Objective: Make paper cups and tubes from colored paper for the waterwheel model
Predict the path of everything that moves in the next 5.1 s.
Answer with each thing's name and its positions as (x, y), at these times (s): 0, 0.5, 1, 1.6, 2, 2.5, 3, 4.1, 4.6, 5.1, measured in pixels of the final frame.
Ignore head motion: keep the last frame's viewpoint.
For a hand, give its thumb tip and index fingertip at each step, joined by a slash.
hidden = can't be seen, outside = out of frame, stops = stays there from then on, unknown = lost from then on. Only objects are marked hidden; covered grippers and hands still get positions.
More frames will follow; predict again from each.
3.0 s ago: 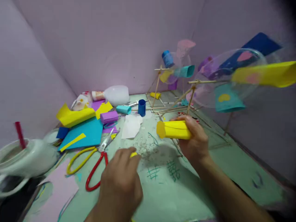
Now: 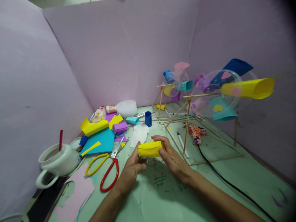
left hand: (146, 165)/(143, 141) (144, 170)/(145, 143) (140, 159)/(143, 142) (141, 150)/(142, 143) (143, 150)/(144, 142) (142, 147)/(145, 143) (143, 149)/(144, 142) (143, 148)/(144, 142) (142, 149)/(144, 143) (141, 151)/(143, 143)

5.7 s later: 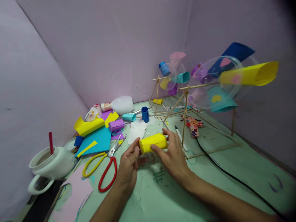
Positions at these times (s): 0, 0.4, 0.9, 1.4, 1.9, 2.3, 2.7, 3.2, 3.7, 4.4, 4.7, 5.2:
yellow paper tube: (153, 143) (149, 144) (148, 146) (149, 152) (148, 163) (147, 166) (148, 164) (149, 165) (148, 165) (149, 156) (153, 149) (152, 149)
left hand: (139, 145)/(139, 138) (135, 145)/(140, 139) (135, 145)/(139, 141) (137, 145)/(141, 140) (131, 142)/(139, 140) (134, 143)/(142, 143) (137, 143)/(142, 143) (137, 144)/(142, 143) (136, 144)/(142, 143) (126, 144)/(131, 150) (136, 153)/(140, 146) (137, 154)/(142, 147)
right hand: (153, 144)/(162, 131) (157, 144)/(166, 134) (155, 145)/(161, 138) (152, 162)/(142, 153) (150, 157)/(142, 159) (150, 167)/(141, 163) (149, 163)/(142, 161) (149, 163)/(142, 161) (149, 164)/(140, 161) (150, 155)/(142, 151) (154, 146)/(146, 142) (153, 146)/(146, 143)

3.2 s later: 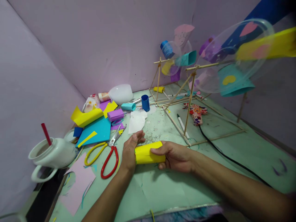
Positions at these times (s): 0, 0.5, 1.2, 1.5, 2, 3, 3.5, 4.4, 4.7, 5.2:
yellow paper tube: (150, 154) (150, 153) (150, 144) (154, 138) (154, 138) (154, 138) (154, 135) (151, 139) (150, 141) (152, 138)
left hand: (137, 133)/(142, 132) (137, 133)/(142, 132) (125, 134)/(132, 140) (136, 142)/(141, 135) (137, 143)/(142, 136) (139, 144)/(143, 135) (137, 142)/(137, 131) (134, 140)/(138, 133) (134, 138)/(138, 134) (131, 136)/(136, 131)
right hand: (150, 152)/(143, 150) (150, 153)/(141, 149) (151, 143)/(143, 140) (155, 135)/(147, 131) (154, 135)/(146, 132) (154, 135)/(148, 132) (151, 141)/(146, 136) (153, 153)/(150, 149) (155, 154)/(146, 146) (151, 149)/(146, 144)

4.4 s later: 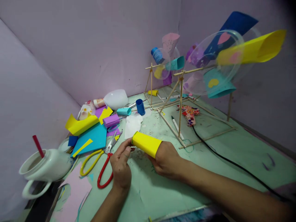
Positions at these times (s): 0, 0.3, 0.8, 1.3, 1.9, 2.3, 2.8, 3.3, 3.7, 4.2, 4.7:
yellow paper tube: (147, 144) (146, 145) (147, 142) (149, 140) (148, 141) (145, 143) (125, 134) (151, 139) (146, 141) (138, 143) (147, 141)
left hand: (129, 146)/(133, 139) (129, 144)/(133, 139) (126, 143)/(131, 137) (129, 145)/(134, 137) (129, 144)/(135, 138) (134, 145)/(130, 132) (117, 136)/(119, 131) (128, 139)/(126, 132) (144, 152)/(134, 134) (132, 153)/(128, 132) (119, 146)/(110, 129)
right hand: (150, 158)/(146, 153) (151, 159)/(143, 151) (147, 154)/(141, 149) (149, 138)/(144, 135) (149, 135)/(143, 136) (149, 134)/(141, 138) (151, 138)/(148, 125) (146, 147)/(145, 130) (146, 148)/(145, 135) (144, 151)/(143, 142) (146, 140)/(144, 144)

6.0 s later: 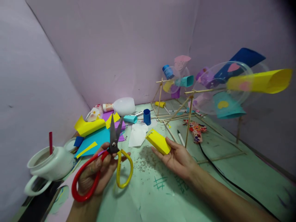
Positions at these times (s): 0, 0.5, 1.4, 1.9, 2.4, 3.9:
yellow paper tube: (158, 142) (153, 146) (156, 142) (165, 138) (163, 139) (156, 144)
red and yellow handled scissors: (111, 155) (104, 154) (125, 155) (137, 158) (134, 158) (130, 156)
left hand: (100, 158)/(103, 148) (107, 157)/(109, 141) (125, 158)/(124, 147) (135, 162)/(135, 152) (131, 162)/(131, 150) (131, 161)/(133, 145)
right hand: (165, 138)/(159, 135) (156, 144)/(153, 141) (158, 144)/(158, 138) (158, 145)/(161, 135) (158, 150)/(159, 136) (159, 148)/(153, 146)

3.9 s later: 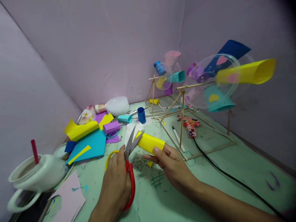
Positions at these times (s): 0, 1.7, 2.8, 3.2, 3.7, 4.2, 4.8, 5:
right hand: (153, 146)/(147, 145) (154, 146)/(149, 144) (150, 156)/(145, 161) (152, 151)/(149, 157) (150, 158)/(144, 158) (148, 161)/(144, 163) (154, 151)/(147, 148) (155, 155)/(146, 153)

